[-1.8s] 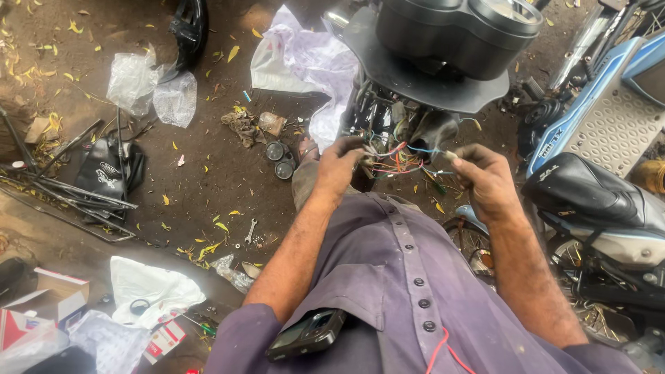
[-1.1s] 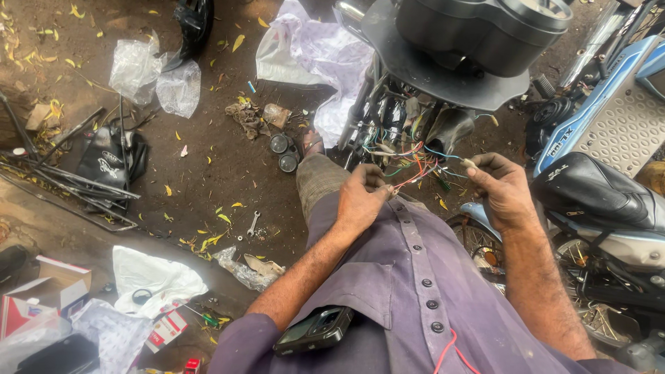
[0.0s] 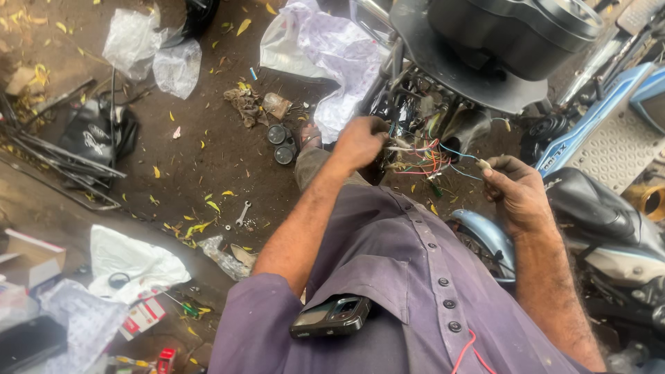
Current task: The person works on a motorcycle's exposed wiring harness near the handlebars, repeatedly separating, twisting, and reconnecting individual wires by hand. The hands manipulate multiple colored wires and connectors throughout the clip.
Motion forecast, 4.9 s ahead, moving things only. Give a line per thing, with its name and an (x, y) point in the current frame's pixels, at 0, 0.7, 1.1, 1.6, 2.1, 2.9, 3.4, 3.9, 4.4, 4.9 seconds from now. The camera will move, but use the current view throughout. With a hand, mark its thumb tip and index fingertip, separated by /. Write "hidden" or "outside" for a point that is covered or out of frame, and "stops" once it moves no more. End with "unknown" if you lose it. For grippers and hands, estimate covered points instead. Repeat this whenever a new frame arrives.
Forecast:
multicolored wiring harness: (429, 159) (420, 156) (415, 150) (408, 150) (415, 153) (422, 151) (426, 146) (437, 149) (431, 147) (420, 152)
left hand: (387, 132)/(388, 125) (380, 144)/(384, 134) (362, 121)/(370, 124) (363, 120)/(375, 126) (358, 126)/(350, 115) (434, 197)/(431, 192) (441, 166)/(443, 160) (429, 151)/(430, 152) (406, 153)/(409, 152) (406, 177)/(409, 176)
right hand: (486, 172)/(487, 166) (482, 168)/(483, 162) (468, 174)/(471, 162) (437, 186)/(432, 163) (448, 184)/(441, 177) (483, 159)/(475, 158) (478, 157)/(467, 159) (482, 152)/(471, 155) (481, 154)/(470, 153) (457, 166)/(448, 164)

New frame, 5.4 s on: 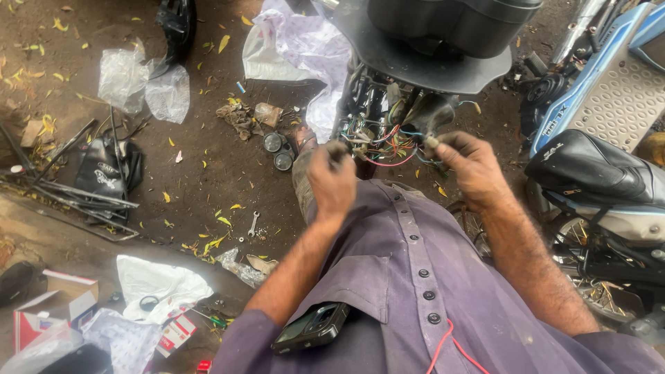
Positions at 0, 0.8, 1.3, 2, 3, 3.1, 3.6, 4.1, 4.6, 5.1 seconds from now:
multicolored wiring harness: (387, 143) (389, 149) (394, 149) (398, 149) (405, 149) (405, 149) (407, 149) (407, 149) (406, 150) (396, 149)
left hand: (345, 155)/(344, 149) (358, 139)/(362, 135) (377, 139)/(382, 139) (376, 147)/(376, 137) (382, 160)/(391, 152) (380, 163)/(393, 154) (379, 165)/(396, 154) (386, 156)/(393, 151) (386, 162)/(392, 154) (379, 156)/(380, 150)
right hand: (436, 146)/(429, 145) (460, 139)/(452, 133) (405, 142)/(404, 133) (422, 139)/(418, 134) (436, 130)/(430, 134) (435, 130)/(432, 135) (437, 130)/(431, 134) (437, 134)/(427, 133) (425, 137)/(420, 132) (417, 152)/(412, 141)

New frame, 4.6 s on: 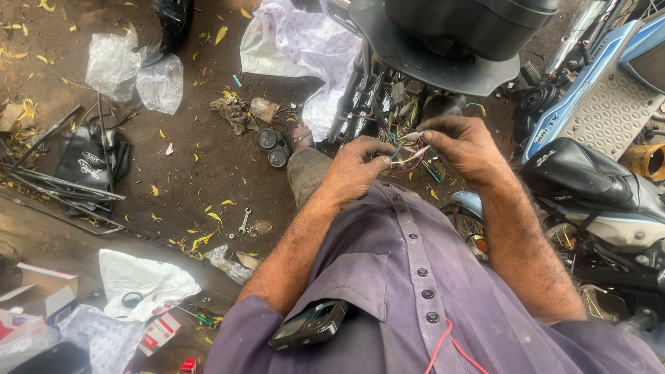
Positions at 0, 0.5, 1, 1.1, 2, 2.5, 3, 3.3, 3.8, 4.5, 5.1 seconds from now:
multicolored wiring harness: (406, 149) (397, 147) (394, 148) (394, 149) (401, 142) stops
left hand: (386, 160)/(393, 152) (379, 154)/(381, 148) (383, 162)/(382, 156) (382, 161)/(383, 155) (401, 157)/(403, 154) (381, 143)/(392, 143) (362, 134)/(374, 139) (359, 131)/(367, 139) (352, 125)/(360, 133) (364, 128)/(372, 131) (385, 141)/(395, 142)
right hand: (426, 136)/(421, 132) (417, 151)/(413, 140) (408, 160)/(408, 152) (405, 157)/(403, 148) (415, 150)/(413, 148) (393, 163)/(399, 161) (413, 147)/(407, 153) (423, 161)/(422, 144) (438, 149)/(433, 154) (450, 146)/(445, 140) (417, 166)/(403, 154)

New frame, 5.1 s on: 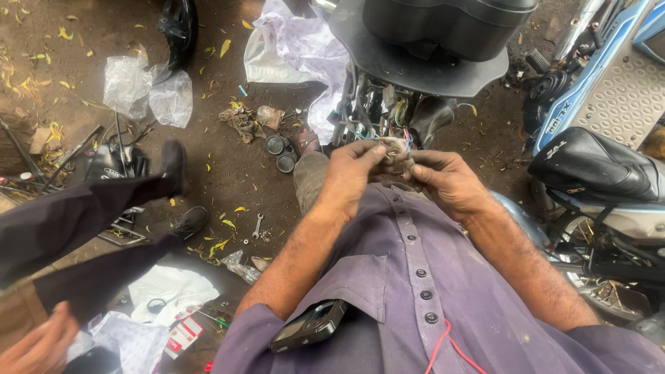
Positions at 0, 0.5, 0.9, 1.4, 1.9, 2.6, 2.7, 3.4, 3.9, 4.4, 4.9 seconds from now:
multicolored wiring harness: (393, 146) (390, 143) (390, 146) (391, 143) (391, 146) (392, 143) (392, 143) (391, 141) (389, 142) (385, 142) (371, 137)
left hand: (382, 146)/(392, 146) (382, 148)/(387, 145) (386, 151)/(393, 150) (388, 151)/(391, 156) (379, 146)/(384, 151) (367, 137)/(373, 144) (366, 138)/(372, 145) (354, 138)/(362, 138) (356, 141)/(357, 139) (353, 132)/(353, 127) (354, 125)/(358, 124)
right hand: (416, 169)/(401, 158) (404, 168)/(393, 154) (403, 167)/(399, 162) (399, 163)/(400, 159) (419, 151)/(417, 147) (409, 159)/(412, 153) (410, 163)/(408, 154) (429, 151)/(424, 148) (433, 154)/(425, 153) (416, 154)/(413, 144) (382, 135)/(383, 133)

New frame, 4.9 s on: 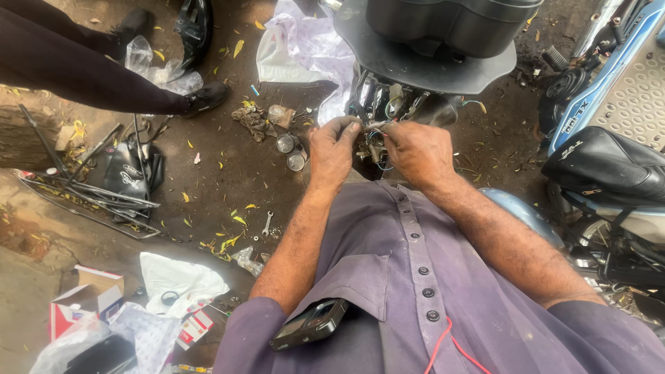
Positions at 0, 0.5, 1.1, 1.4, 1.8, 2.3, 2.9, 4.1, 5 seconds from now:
multicolored wiring harness: (374, 137) (378, 138) (400, 142) (403, 139) (401, 140) (398, 139) (393, 140) stops
left hand: (356, 126)/(361, 124) (354, 135)/(361, 139) (405, 172)/(405, 160) (404, 154)/(404, 152) (404, 155)/(406, 155) (403, 159)/(404, 161) (370, 141)/(374, 143) (384, 149)/(386, 145) (396, 152)/(399, 158)
right hand: (385, 135)/(385, 133) (394, 136)/(392, 123) (440, 163)/(431, 156) (429, 171)/(428, 168) (425, 169)/(425, 167) (415, 172)/(419, 171) (457, 142)/(457, 131) (400, 162)/(407, 156) (400, 167)/(403, 164)

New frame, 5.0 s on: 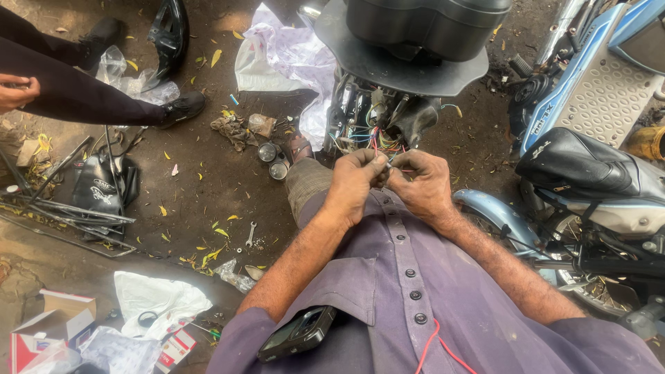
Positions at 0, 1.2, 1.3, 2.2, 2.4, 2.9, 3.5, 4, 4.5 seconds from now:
multicolored wiring harness: (376, 142) (385, 151) (387, 150) (387, 157) (387, 157) (396, 141) (382, 138) (380, 136) (388, 134)
black rubber wire cover: (415, 118) (432, 119) (443, 119) (440, 124) (431, 131) (444, 125) (450, 125) (449, 116) hidden
left hand: (384, 155)/(387, 161) (366, 164)/(361, 153) (364, 165)/(359, 153) (401, 209)/(399, 186) (387, 219)/(392, 218) (384, 142)/(384, 125) (373, 125)/(374, 109) (367, 100)/(369, 90) (331, 91)/(325, 77)
right hand: (389, 169)/(391, 167) (449, 130)/(449, 106) (463, 124)/(459, 110) (473, 139)/(446, 118) (451, 167)/(413, 146) (407, 153)/(416, 138) (402, 150)/(405, 136) (403, 143)/(410, 129) (426, 118)/(426, 116)

